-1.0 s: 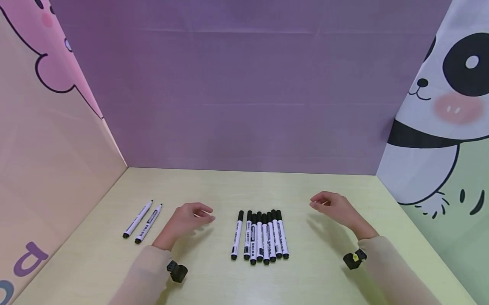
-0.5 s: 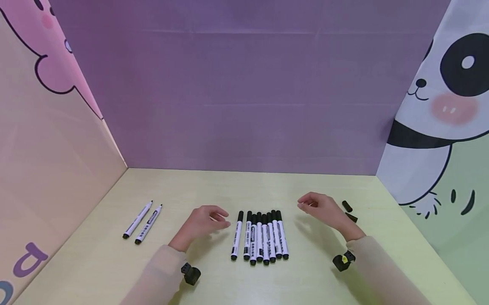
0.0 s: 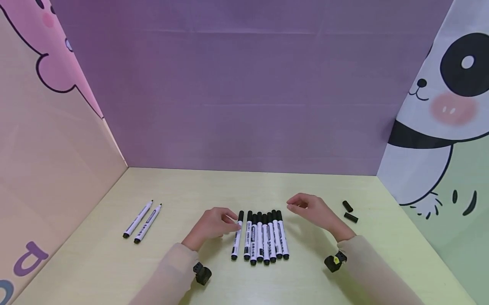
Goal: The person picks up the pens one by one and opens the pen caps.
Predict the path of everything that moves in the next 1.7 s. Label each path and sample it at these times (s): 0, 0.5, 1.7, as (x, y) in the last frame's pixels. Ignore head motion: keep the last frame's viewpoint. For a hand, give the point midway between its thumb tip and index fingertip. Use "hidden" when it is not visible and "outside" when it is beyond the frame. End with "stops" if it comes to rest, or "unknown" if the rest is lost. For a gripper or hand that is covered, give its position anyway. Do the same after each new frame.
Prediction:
right hand: (280, 204) (274, 206) (260, 208)

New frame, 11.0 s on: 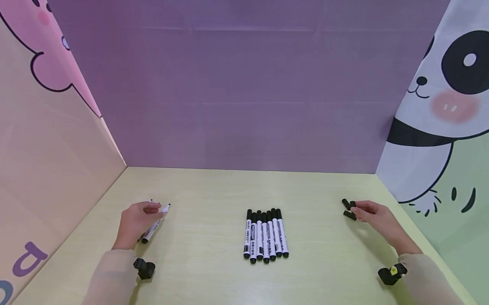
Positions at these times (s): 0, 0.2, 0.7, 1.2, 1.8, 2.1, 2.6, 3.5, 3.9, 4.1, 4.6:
black marker cap: (353, 205) (356, 206) (357, 210) (357, 212) stops
left hand: (158, 209) (160, 207) (165, 204) (176, 203) (189, 205) (198, 206) (210, 209) (228, 214) (234, 218) (237, 221) (241, 223)
right hand: (343, 204) (345, 206) (348, 210) (348, 210) (350, 210) (349, 207) (340, 204) (314, 199) (300, 200) (294, 201) (285, 202)

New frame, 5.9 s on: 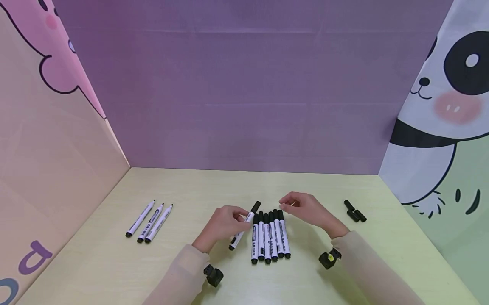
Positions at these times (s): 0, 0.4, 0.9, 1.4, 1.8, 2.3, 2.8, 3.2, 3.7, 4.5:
white marker pen: (244, 228) (248, 227) (249, 228) (245, 219) (244, 217) (242, 215) (243, 217) (240, 215) (234, 211) (210, 205)
black marker cap: (256, 207) (263, 205) (265, 208) (264, 207) (264, 206) (264, 205) (268, 201) (271, 199) (278, 199) (290, 199)
left hand: (243, 219) (248, 218) (251, 219) (253, 213) (253, 213) (254, 209) (252, 212) (245, 210) (238, 206) (214, 199)
right hand: (273, 204) (266, 202) (261, 202) (260, 203) (256, 204) (256, 204) (260, 199) (263, 198) (270, 199) (280, 196)

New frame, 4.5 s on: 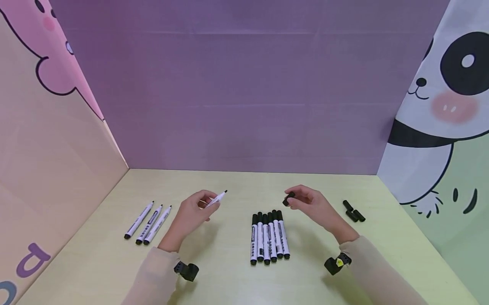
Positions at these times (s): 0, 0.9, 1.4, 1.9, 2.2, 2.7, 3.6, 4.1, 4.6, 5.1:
white marker pen: (209, 206) (167, 206) (151, 209) (146, 215) (145, 218) (144, 220) (142, 222) (141, 224) (139, 228) (139, 228)
black marker cap: (289, 199) (310, 198) (325, 200) (336, 203) (339, 205) (348, 207) (363, 215) (364, 223) (365, 225) (366, 227)
left hand: (213, 200) (172, 198) (153, 203) (147, 208) (146, 210) (147, 212) (145, 212) (147, 209) (151, 206) (163, 203)
right hand: (279, 196) (300, 197) (315, 198) (325, 200) (329, 202) (338, 204) (352, 213) (353, 218) stops

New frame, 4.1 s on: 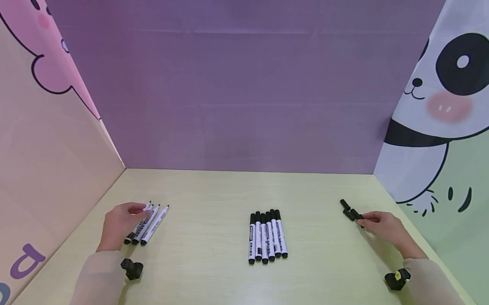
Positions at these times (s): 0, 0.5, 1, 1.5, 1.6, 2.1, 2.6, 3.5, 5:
white marker pen with black cap: (252, 239) (252, 239) (252, 239) (252, 239) (252, 239) (252, 239) (252, 239) (252, 239) (242, 238)
left hand: (144, 209) (149, 206) (160, 202) (175, 202) (177, 202) (191, 207) (209, 211) (233, 221) (242, 224)
right hand: (350, 217) (352, 220) (352, 219) (346, 214) (345, 213) (332, 209) (321, 207) (302, 204) (284, 207)

